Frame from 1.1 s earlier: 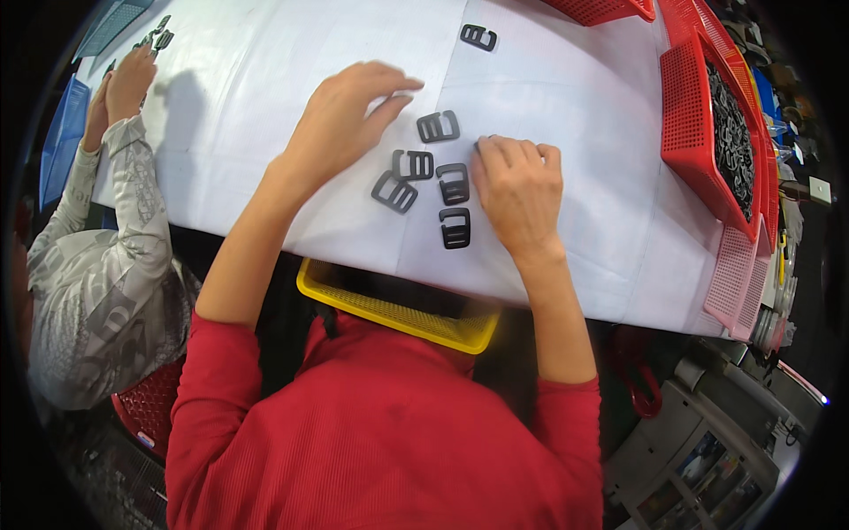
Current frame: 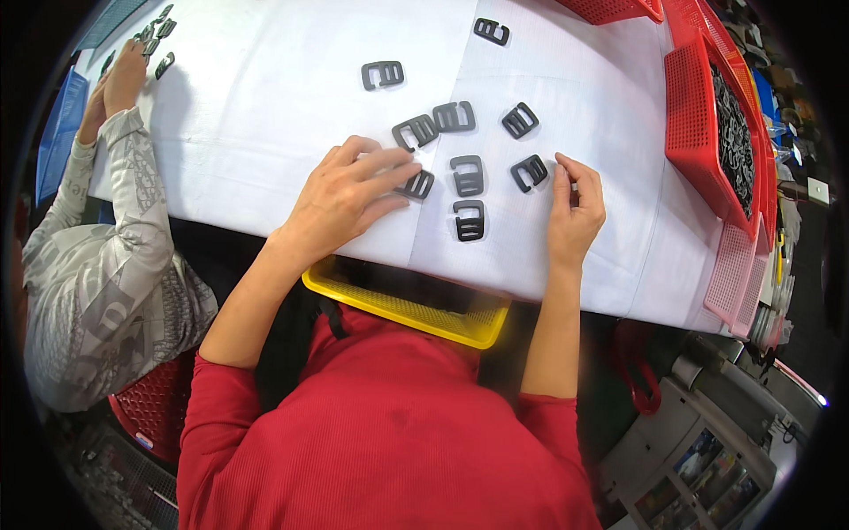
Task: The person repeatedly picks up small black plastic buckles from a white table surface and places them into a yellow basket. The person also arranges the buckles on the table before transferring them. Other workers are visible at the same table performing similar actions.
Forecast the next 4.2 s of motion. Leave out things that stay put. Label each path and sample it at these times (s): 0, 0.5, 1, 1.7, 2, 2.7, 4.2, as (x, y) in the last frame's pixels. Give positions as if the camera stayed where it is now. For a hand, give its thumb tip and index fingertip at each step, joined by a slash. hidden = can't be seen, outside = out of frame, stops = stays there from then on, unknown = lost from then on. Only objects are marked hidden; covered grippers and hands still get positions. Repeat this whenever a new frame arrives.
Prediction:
black plastic buckle: (415, 184) (424, 205) (433, 224) (454, 199) (523, 211) hidden hidden
black plastic buckle: (468, 220) (468, 220) (468, 220) (468, 220) (468, 220) (449, 228) hidden
left hand: (396, 192)/(415, 163) (426, 223)/(439, 206) (400, 211)/(409, 182) (434, 205)/(448, 175) (427, 202)/(445, 184) (340, 152)/(354, 126) (402, 149)/(428, 117)
right hand: (559, 171)/(558, 158) (463, 229)/(459, 210) (450, 241)/(442, 203) (462, 203)/(478, 172) (523, 225)/(530, 213) (430, 230)/(443, 174) (451, 159)/(435, 136)

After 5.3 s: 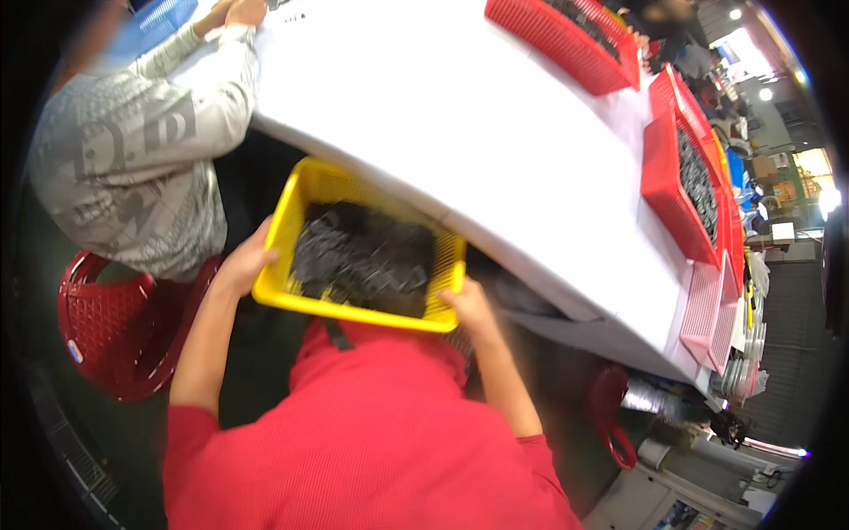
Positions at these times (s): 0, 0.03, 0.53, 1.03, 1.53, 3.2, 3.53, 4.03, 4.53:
yellow plastic basket: (362, 249) (348, 248) (288, 263) (577, 110) (672, 46) (435, 8) (411, 5) (370, 1) (367, 3)
large red basket of buckles: (564, 37) (564, 37) (564, 37) (564, 37) (564, 37) (564, 37) (564, 37) (569, 10) (554, 101)
left hand: (279, 258)/(292, 210) (265, 268)/(275, 219) (227, 358)/(205, 303) (369, 65)/(390, 35) (444, 104)/(446, 80) (453, 125)/(464, 123) (468, 136)/(492, 127) (316, 84)/(337, 48) (329, 72)/(337, 58)
right hand: (439, 291)/(437, 284) (428, 288)/(426, 281) (371, 275)/(376, 219) (685, 177)/(665, 157) (714, 55)/(726, 68) (532, 40)/(505, 44) (605, 58)/(611, 58) (599, 103)/(597, 109) (566, 212)/(567, 211)

